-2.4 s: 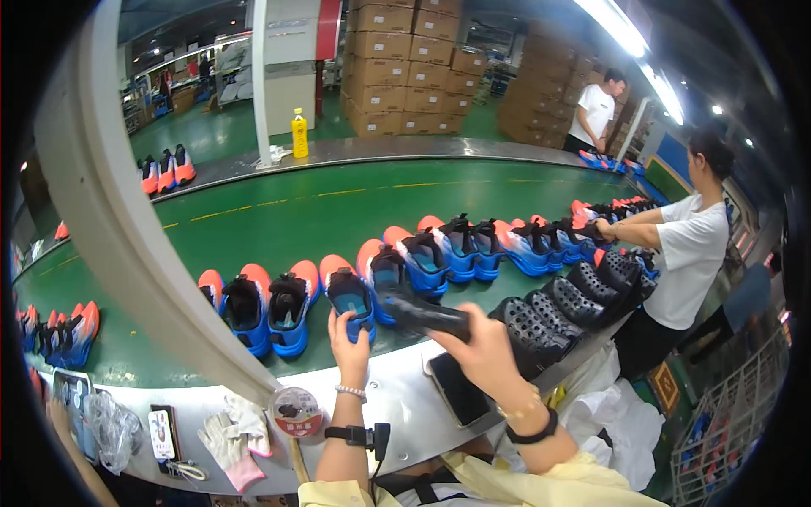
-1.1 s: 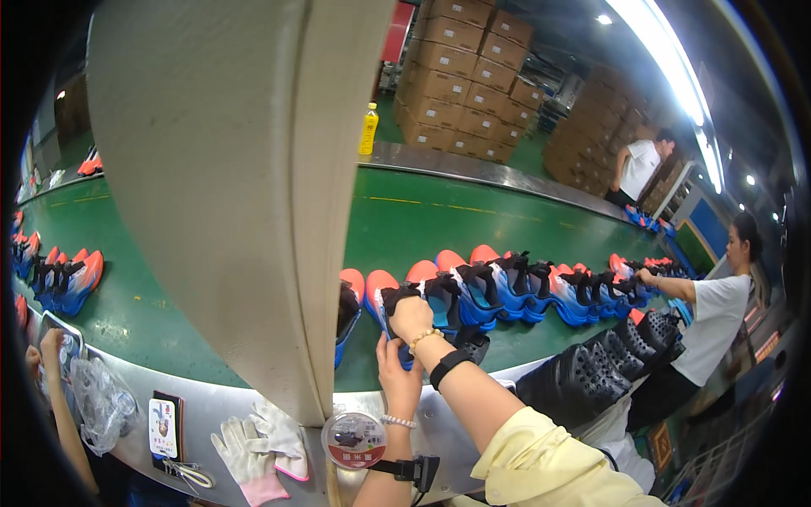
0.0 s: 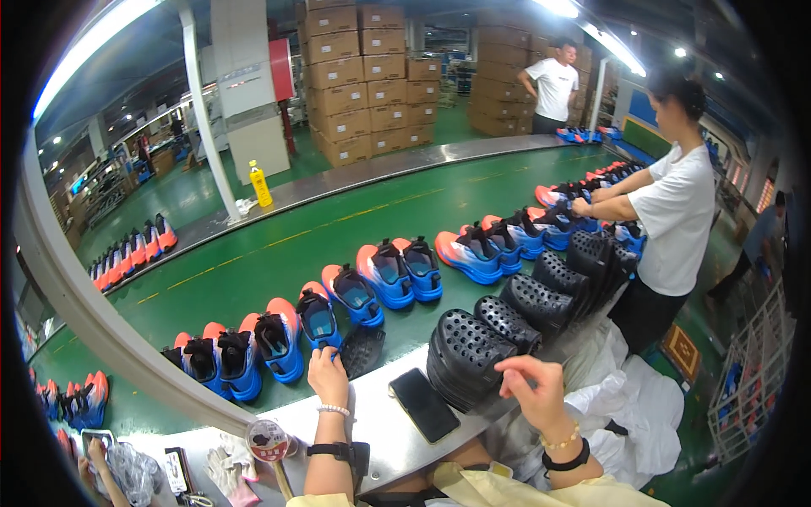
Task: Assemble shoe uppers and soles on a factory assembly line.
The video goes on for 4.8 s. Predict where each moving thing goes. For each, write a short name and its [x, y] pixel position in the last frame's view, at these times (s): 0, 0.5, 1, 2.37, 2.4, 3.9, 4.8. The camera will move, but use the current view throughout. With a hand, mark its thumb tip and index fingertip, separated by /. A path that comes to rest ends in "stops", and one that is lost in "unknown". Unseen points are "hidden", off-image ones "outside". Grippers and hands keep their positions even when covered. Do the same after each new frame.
black perforated shoe insert: [362, 351] [443, 396] [519, 317] hidden hidden hidden hidden
black perforated shoe insert: hidden hidden hidden hidden hidden [499, 324] [390, 347]
blue and coral sneaker: [318, 319] [324, 321] [324, 321] [325, 333] [324, 331] [291, 342] [291, 342]
blue and coral sneaker: [355, 295] [355, 295] [354, 296] [352, 302] [352, 302] [352, 302] [346, 313]
left hand: [337, 358]/[333, 353] [409, 398]/[413, 398] [378, 318]/[353, 301] [359, 358]/[323, 342] [359, 358]/[324, 343] [363, 339]/[347, 325] [376, 352]/[357, 337]
right hand: [506, 372]/[498, 369] [474, 411]/[474, 362] [537, 351]/[552, 312] [349, 338]/[372, 327] [346, 336]/[369, 326] [560, 310]/[562, 292] [404, 362]/[422, 341]

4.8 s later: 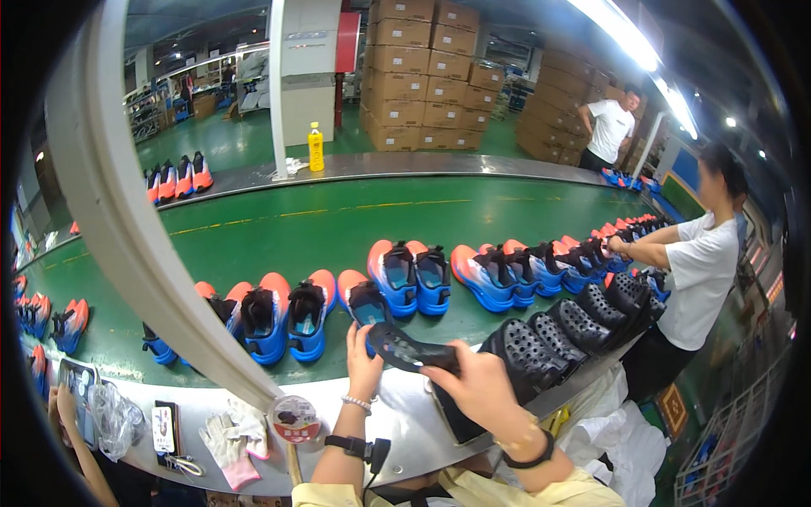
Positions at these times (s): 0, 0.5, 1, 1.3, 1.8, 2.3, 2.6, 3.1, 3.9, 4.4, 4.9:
black perforated shoe insert: [411, 351] [364, 306] [362, 303] [361, 299] hidden hidden hidden hidden hidden hidden hidden
blue and coral sneaker: [364, 302] [357, 306] [352, 308] [354, 303] [347, 305] [344, 307] [339, 316] [324, 313] [325, 309] [321, 306] [302, 316]
blue and coral sneaker: [394, 276] [394, 276] [394, 276] [394, 276] [394, 276] [394, 276] [394, 276] [394, 276] [394, 276] [394, 276] [345, 283]
left hand: [385, 349]/[370, 329] [388, 346]/[373, 330] [379, 350]/[365, 333] [381, 345]/[366, 331] [342, 322]/[328, 304] [342, 313]/[327, 290] [347, 313]/[321, 294] [334, 310]/[304, 296] [369, 330]/[352, 315] [347, 335]/[335, 318] [361, 300]/[347, 294]
right hand: [425, 372]/[446, 353] [361, 315]/[379, 305] [363, 319]/[369, 315] [362, 322]/[368, 313] [538, 357]/[547, 344] [550, 365]/[557, 351] [544, 372]/[547, 363] [543, 375]/[545, 364] [548, 369]/[550, 359] [553, 376]/[555, 366] [545, 371]/[564, 356]

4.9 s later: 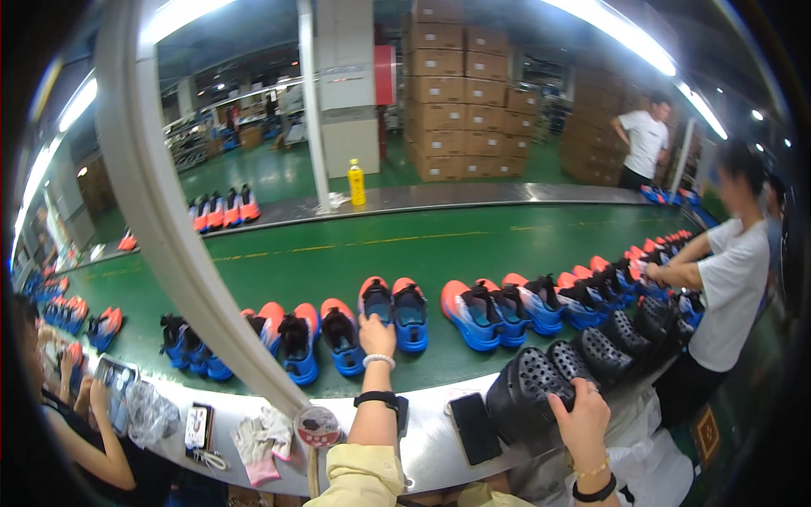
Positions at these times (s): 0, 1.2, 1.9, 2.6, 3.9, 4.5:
black perforated shoe insert: [541, 376] [396, 323] [381, 326] hidden hidden hidden
black perforated shoe insert: hidden hidden hidden [558, 372] [421, 333] [424, 330]
blue and coral sneaker: [376, 308] [388, 333] [379, 330] [363, 338] [369, 342] [369, 342]
blue and coral sneaker: [409, 314] [409, 314] [409, 314] [409, 314] [417, 337] [413, 336]
left hand: [390, 325]/[378, 319] [412, 365]/[386, 346] [397, 368]/[384, 354] [354, 366]/[353, 351] [443, 372]/[431, 359] [437, 372]/[425, 358]
right hand: [553, 399]/[575, 384] [385, 336]/[400, 335] [373, 351]/[381, 329] [593, 382]/[604, 363] [415, 345]/[433, 338] [423, 337]/[428, 335]

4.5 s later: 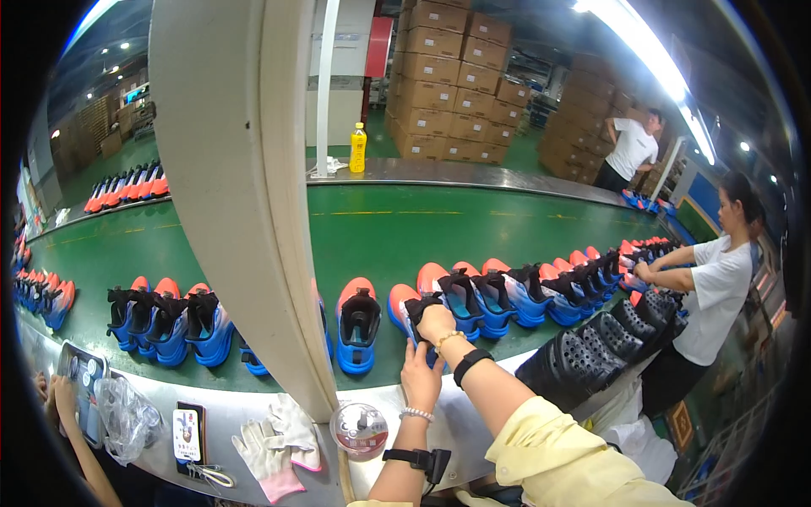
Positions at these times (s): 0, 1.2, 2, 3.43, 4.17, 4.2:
black perforated shoe insert: hidden hidden [577, 357] [396, 304] hidden hidden
blue and coral sneaker: [413, 319] [409, 323] hidden [322, 317] stops
blue and coral sneaker: [450, 295] [450, 295] hidden [392, 315] [364, 311] [364, 311]
left hand: [442, 360]/[429, 344] [428, 337]/[416, 322] [445, 336]/[429, 322] [416, 356]/[399, 336] [390, 346]/[386, 329] [399, 345]/[399, 332]
right hand: [421, 321]/[425, 318] [591, 344]/[598, 312] [568, 373]/[589, 366] [396, 307]/[399, 308] [610, 362]/[620, 344] [606, 367]/[617, 348]

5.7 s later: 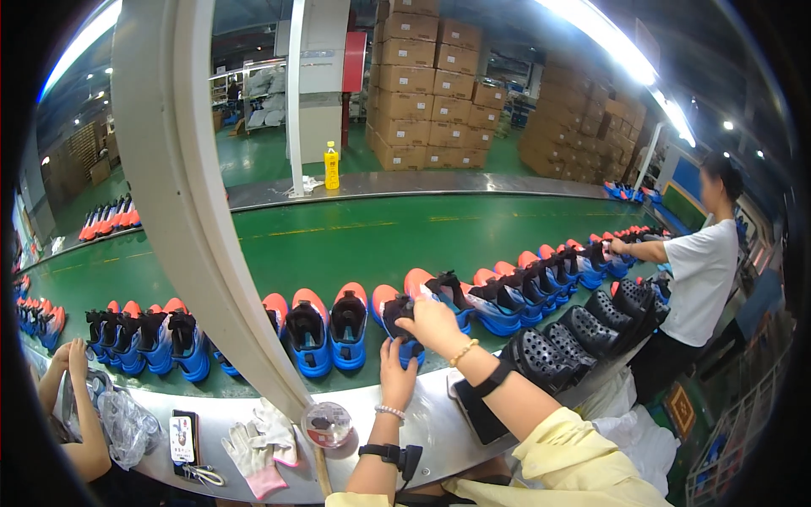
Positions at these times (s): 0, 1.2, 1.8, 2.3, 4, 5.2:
black perforated shoe insert: [400, 316] [384, 317] hidden hidden hidden hidden
black perforated shoe insert: hidden hidden [552, 351] [548, 356] [412, 319] [404, 310]
blue and coral sneaker: [398, 323] [380, 327] [379, 318] [356, 324] stops
blue and coral sneaker: [438, 294] [438, 294] [438, 294] [427, 322] [406, 329] [396, 323]
left hand: [414, 359]/[401, 340] [403, 364]/[390, 347] [403, 339]/[403, 328] [428, 344]/[418, 333] [412, 316]/[406, 304] [410, 332]/[388, 321]
right hand: [399, 323]/[417, 311] [383, 328]/[384, 325] [555, 340]/[573, 338] [552, 374]/[574, 365] [411, 327]/[419, 331] [403, 315]/[403, 310]

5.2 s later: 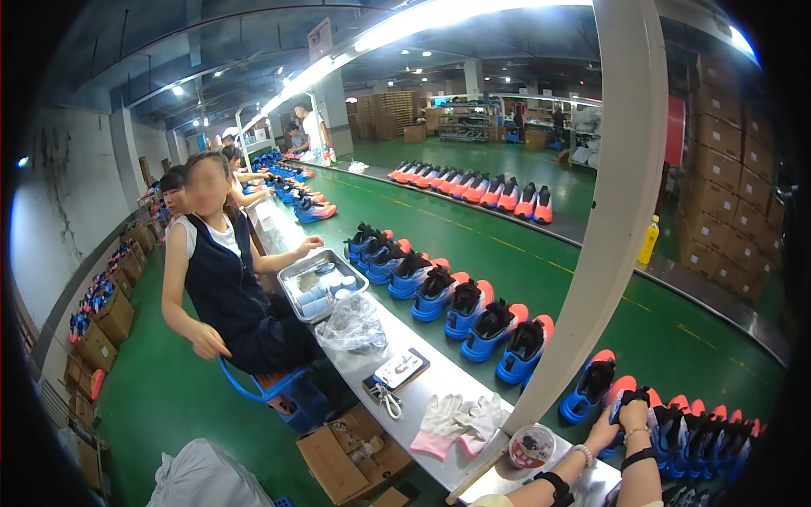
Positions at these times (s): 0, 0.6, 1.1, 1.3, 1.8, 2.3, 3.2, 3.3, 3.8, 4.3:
blue and coral sneaker: [617, 408] [593, 399] [581, 397] [581, 397] [604, 405] [622, 415] [554, 384] stops
blue and coral sneaker: [659, 430] [659, 430] [659, 430] [659, 430] [659, 430] [659, 430] [597, 411] [596, 409] stops
left hand: [620, 423]/[614, 402] [585, 406]/[594, 390] [580, 410]/[595, 379] [590, 403]/[594, 380] [633, 399]/[629, 386] [634, 419]/[626, 418] [591, 439]/[597, 417] stops
right hand: [626, 405]/[629, 402] [681, 492]/[700, 462] unknown

